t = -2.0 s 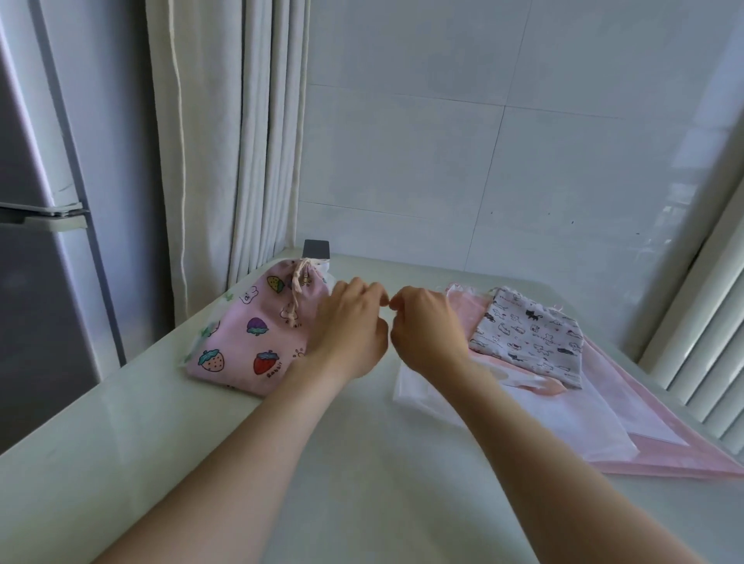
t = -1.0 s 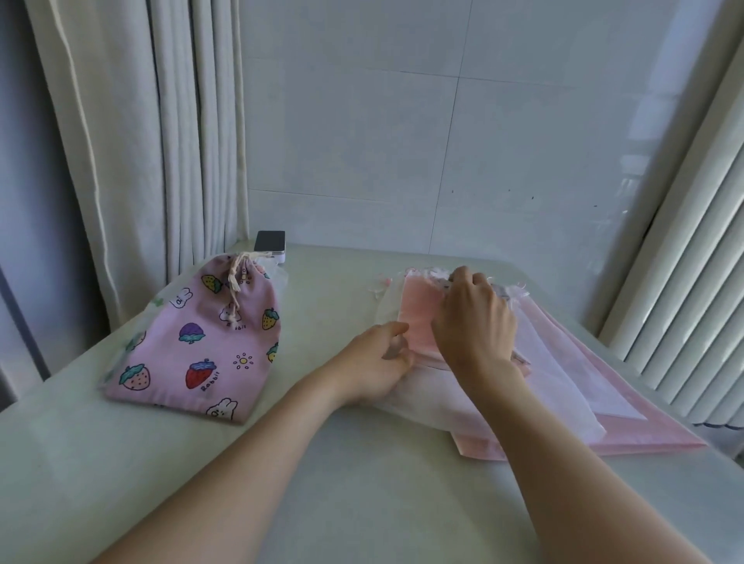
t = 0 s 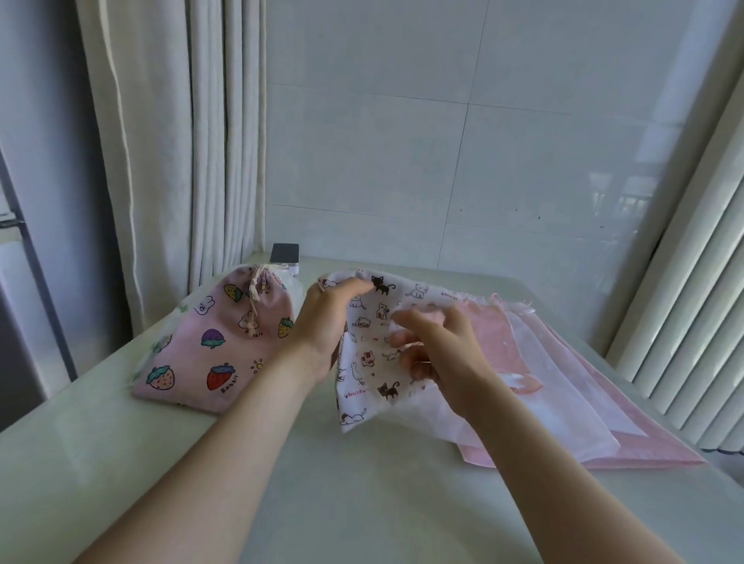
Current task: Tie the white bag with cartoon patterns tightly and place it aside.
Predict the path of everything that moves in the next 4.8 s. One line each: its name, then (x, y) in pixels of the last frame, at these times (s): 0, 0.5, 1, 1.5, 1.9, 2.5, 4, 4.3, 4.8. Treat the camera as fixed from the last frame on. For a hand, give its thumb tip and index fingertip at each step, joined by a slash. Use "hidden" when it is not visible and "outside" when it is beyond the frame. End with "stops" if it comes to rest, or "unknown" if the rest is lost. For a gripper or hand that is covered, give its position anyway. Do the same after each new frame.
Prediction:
white drawstring bag with cartoon cats: (378, 343) (368, 310) (368, 331) (368, 324) (368, 329) (375, 343) (376, 348) (377, 348) (371, 367)
left hand: (379, 283)/(386, 302) (338, 281)/(340, 295) (330, 319)/(333, 324) (316, 280)/(329, 290) (288, 291)/(308, 282) (325, 295)/(329, 299) (331, 305)/(337, 311) (330, 305)/(335, 308) (363, 315)/(375, 321)
right hand: (398, 321)/(408, 312) (402, 299)/(393, 300) (404, 345)/(406, 339) (414, 327)/(414, 309) (452, 314)/(441, 300) (431, 312)/(416, 318) (422, 325)/(407, 319) (424, 319)/(410, 309) (400, 346)/(378, 341)

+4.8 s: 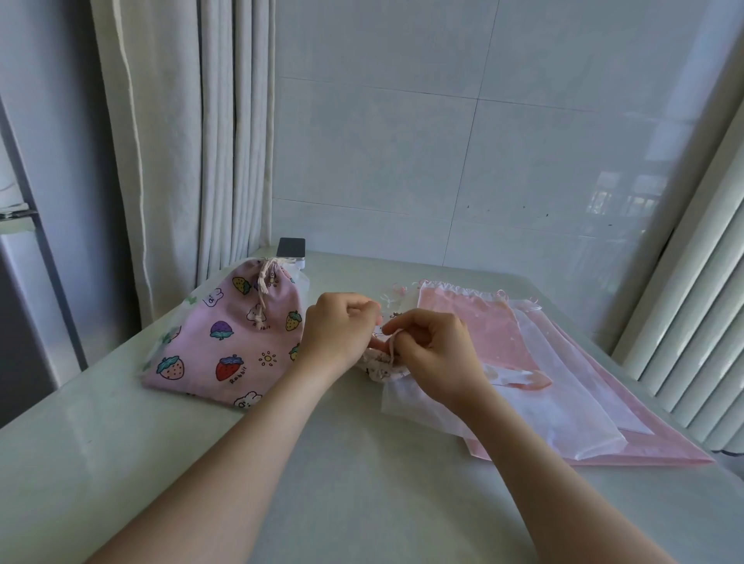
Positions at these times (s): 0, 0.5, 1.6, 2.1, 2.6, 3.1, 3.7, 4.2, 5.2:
left hand: (371, 309)/(382, 315) (359, 305)/(374, 290) (383, 327)/(386, 340) (413, 333)/(413, 350) (392, 330)/(391, 342) (390, 346)/(382, 324) (390, 332)/(400, 328) (404, 323)/(403, 329) (373, 319)/(370, 338)
right hand: (408, 340)/(385, 335) (421, 349)/(395, 332) (438, 322)/(423, 316) (420, 309)/(418, 284) (390, 335)/(391, 323) (408, 335)/(402, 345) (411, 326)/(403, 345) (414, 321)/(401, 331) (417, 329)/(399, 331)

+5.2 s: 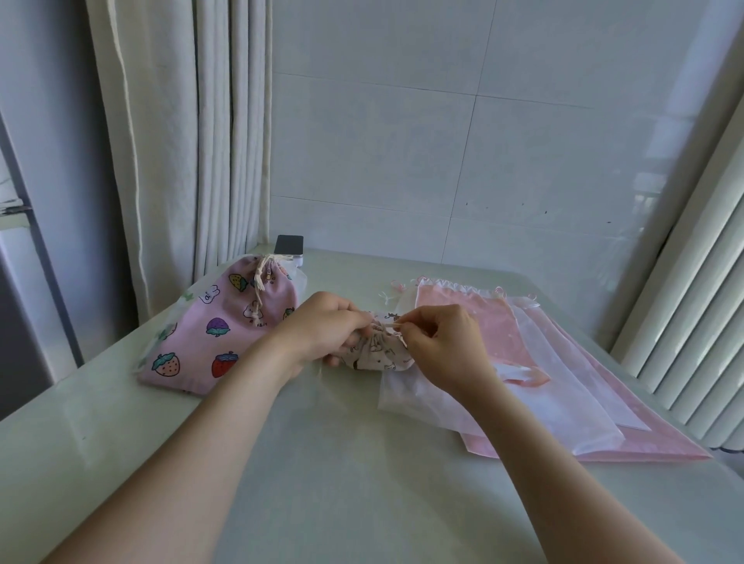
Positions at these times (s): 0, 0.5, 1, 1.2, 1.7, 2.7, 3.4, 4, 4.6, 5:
white drawstring bag with cartoon cats: (380, 347) (378, 349) (380, 348) (374, 353) (373, 356) (374, 367) (374, 369) (376, 361) (380, 372) (378, 364)
left hand: (369, 316)/(367, 335) (375, 313)/(368, 332) (365, 302)/(365, 324) (377, 305)/(373, 321) (365, 303)/(369, 325) (381, 321)/(380, 341) (387, 336)/(391, 350) (379, 332)/(384, 344) (395, 345)/(393, 364) (387, 322)/(390, 340)
right hand: (414, 326)/(396, 328) (399, 314)/(405, 331) (403, 327)/(411, 339) (393, 341)/(403, 352) (387, 341)/(392, 350) (391, 334)/(387, 338) (399, 333)/(407, 339) (398, 315)/(416, 343) (405, 319)/(407, 339) (394, 322)/(398, 306)

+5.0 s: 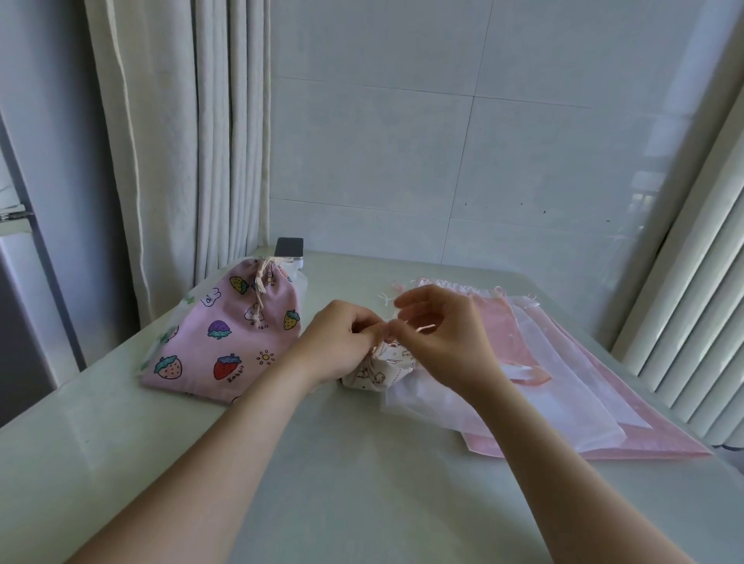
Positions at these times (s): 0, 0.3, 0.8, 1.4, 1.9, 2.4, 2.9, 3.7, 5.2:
white drawstring bag with cartoon cats: (379, 365) (375, 371) (378, 367) (378, 361) (380, 347) (386, 351) (386, 346) (368, 351) (381, 313)
left hand: (387, 323)/(391, 341) (387, 327)/(394, 345) (390, 323)/(395, 344) (385, 331)/(379, 321) (397, 335)/(391, 323) (396, 324)/(386, 330) (371, 298)/(374, 328) (340, 290)/(328, 304) (377, 287)/(379, 296)
right hand: (394, 323)/(398, 307) (373, 352)/(384, 333) (392, 331)/(390, 338) (391, 332)/(386, 344) (397, 330)/(389, 338) (396, 323)/(393, 332) (400, 321)/(398, 330) (394, 340)/(391, 339) (445, 276)/(465, 242)

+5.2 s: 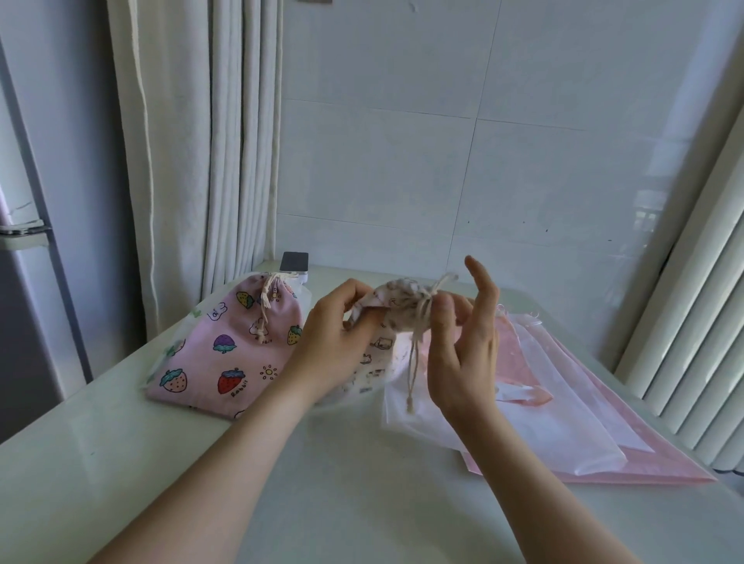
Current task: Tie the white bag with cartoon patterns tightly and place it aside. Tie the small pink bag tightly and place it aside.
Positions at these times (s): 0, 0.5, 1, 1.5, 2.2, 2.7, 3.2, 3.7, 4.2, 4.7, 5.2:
white drawstring bag with cartoon cats: (384, 331) (356, 352) (298, 361) (231, 360) (227, 353) stops
small pink drawstring bag: (506, 355) (506, 355) (506, 355) (506, 355) (506, 355) (485, 349) (472, 324) (406, 285) (383, 292) (399, 327) (377, 323)
left hand: (380, 305)/(381, 314) (363, 281)/(368, 305) (269, 261)/(258, 271) (261, 305)/(258, 293) (303, 314)/(304, 303) (363, 368)/(375, 367) (364, 358)/(373, 342) (353, 317)/(328, 271) (333, 321)/(361, 288) (361, 338)/(365, 334) (368, 347)/(378, 318)
right hand: (447, 296)/(466, 263) (420, 291)/(438, 272) (333, 307)/(324, 284) (285, 333)/(287, 298) (362, 318)/(342, 295) (437, 367)/(436, 357) (451, 344)/(438, 297) (463, 337)/(453, 314) (450, 337)/(442, 323) (428, 345)/(431, 354) (408, 306)/(415, 345)

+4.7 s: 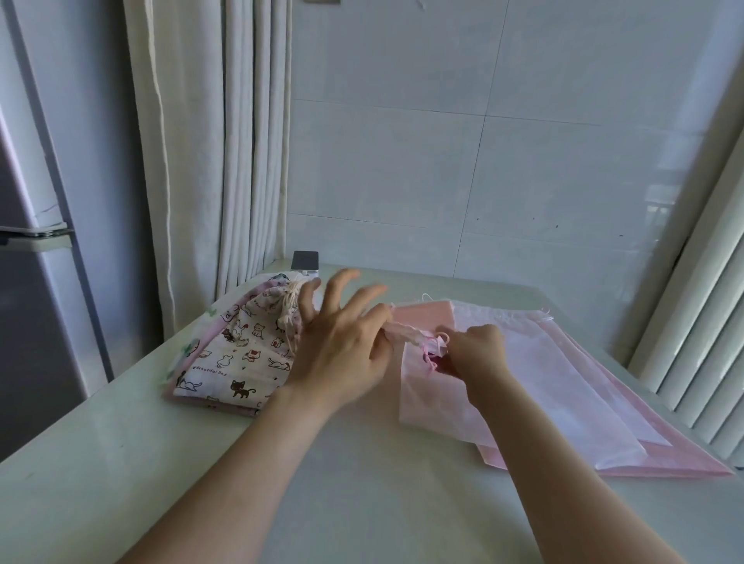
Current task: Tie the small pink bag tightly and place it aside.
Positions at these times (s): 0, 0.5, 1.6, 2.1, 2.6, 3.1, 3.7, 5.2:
small pink drawstring bag: (413, 323) (391, 319) (386, 313) (383, 316) (383, 315) (378, 317) (381, 321) (385, 333)
left hand: (376, 334)/(380, 330) (383, 344)/(392, 314) (326, 322)/(345, 310) (296, 329)/(319, 314) (316, 315)/(324, 294) (323, 307)/(329, 327) (313, 320)/(319, 322) (340, 322)/(336, 336)
right hand: (441, 341)/(444, 350) (422, 303)/(428, 341) (454, 307)/(448, 301) (485, 309)/(483, 298) (476, 314)/(476, 299) (453, 326)/(450, 336) (456, 324)/(458, 351) (448, 321)/(463, 353)

